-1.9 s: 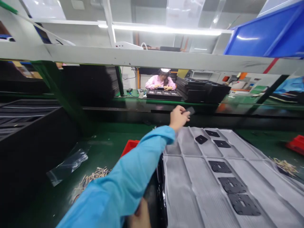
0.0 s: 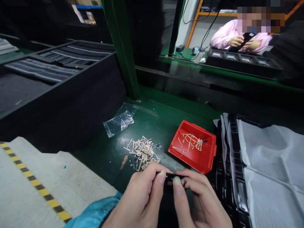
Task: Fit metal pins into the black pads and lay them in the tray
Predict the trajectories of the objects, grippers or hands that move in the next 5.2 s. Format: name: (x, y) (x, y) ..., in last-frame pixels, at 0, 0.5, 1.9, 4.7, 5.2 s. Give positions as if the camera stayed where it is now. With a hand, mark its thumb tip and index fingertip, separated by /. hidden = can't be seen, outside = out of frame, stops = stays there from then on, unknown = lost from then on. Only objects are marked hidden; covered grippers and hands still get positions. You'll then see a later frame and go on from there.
black pad: (170, 180) (169, 191) hidden hidden hidden
left hand: (166, 171)/(176, 182) (160, 176)/(163, 192) (149, 179)/(162, 185) (158, 203)/(156, 173) outside
right hand: (178, 184)/(176, 186) (176, 179)/(187, 179) (190, 221)/(185, 214) unknown

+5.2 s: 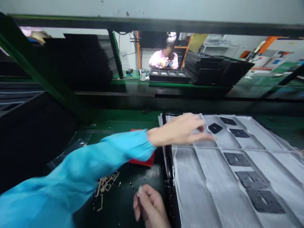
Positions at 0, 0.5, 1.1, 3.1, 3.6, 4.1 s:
black pad: (215, 128) (219, 112) (118, 200) (112, 211) (121, 214) outside
metal pin: (134, 189) (131, 190) (127, 191) (112, 197) (118, 203) hidden
left hand: (214, 142)/(201, 135) (221, 116)/(218, 115) (117, 195)/(121, 201) (100, 194)/(106, 205) (104, 207)/(112, 212) (95, 226)/outside
right hand: (140, 186)/(135, 203) (139, 197)/(136, 190) (131, 199)/(133, 203) unknown

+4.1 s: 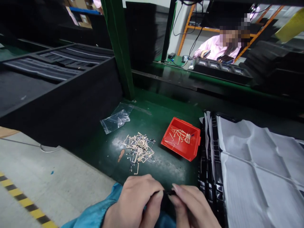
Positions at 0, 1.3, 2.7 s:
black pad: (167, 201) outside hidden
left hand: (159, 190)/(166, 197) outside (147, 145)/(149, 146)

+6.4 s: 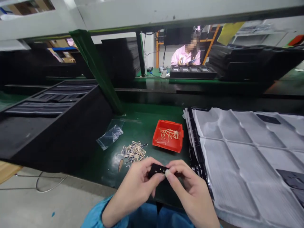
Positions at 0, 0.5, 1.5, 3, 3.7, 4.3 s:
black pad: (158, 171) (155, 173) (157, 177) (163, 209) hidden hidden
left hand: (165, 174)/(165, 173) (160, 174)/(164, 170) (151, 165)/(156, 175) (147, 213)/(161, 214) (144, 142)/(143, 139) (145, 159)/(153, 162)
right hand: (167, 173)/(166, 178) (163, 171)/(163, 175) (162, 168)/(165, 162) (179, 208)/(174, 218) (153, 183)/(150, 187) (148, 173)/(145, 180)

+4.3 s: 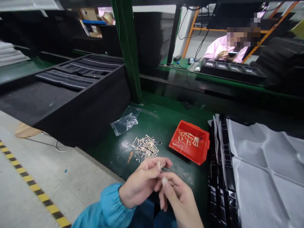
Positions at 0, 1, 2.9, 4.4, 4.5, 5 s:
metal pin: (161, 168) (170, 175) hidden hidden hidden hidden
left hand: (164, 162)/(169, 166) (167, 174)/(173, 173) outside (171, 174)/(175, 174) (169, 169)/(174, 175) (166, 164)/(169, 173)
right hand: (163, 179)/(157, 182) (169, 174)/(163, 180) (201, 177)/(195, 165) (175, 172)/(174, 177) (175, 172)/(175, 177) (174, 172)/(173, 170)

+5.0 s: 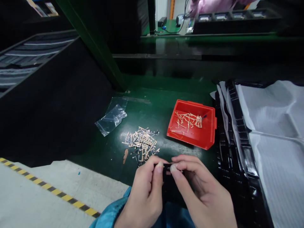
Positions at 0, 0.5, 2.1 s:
black pad: (167, 170) (165, 180) outside
left hand: (163, 163)/(170, 171) (157, 167)/(161, 187) outside
right hand: (176, 171)/(174, 168) (171, 173)/(176, 160) (208, 223)/outside

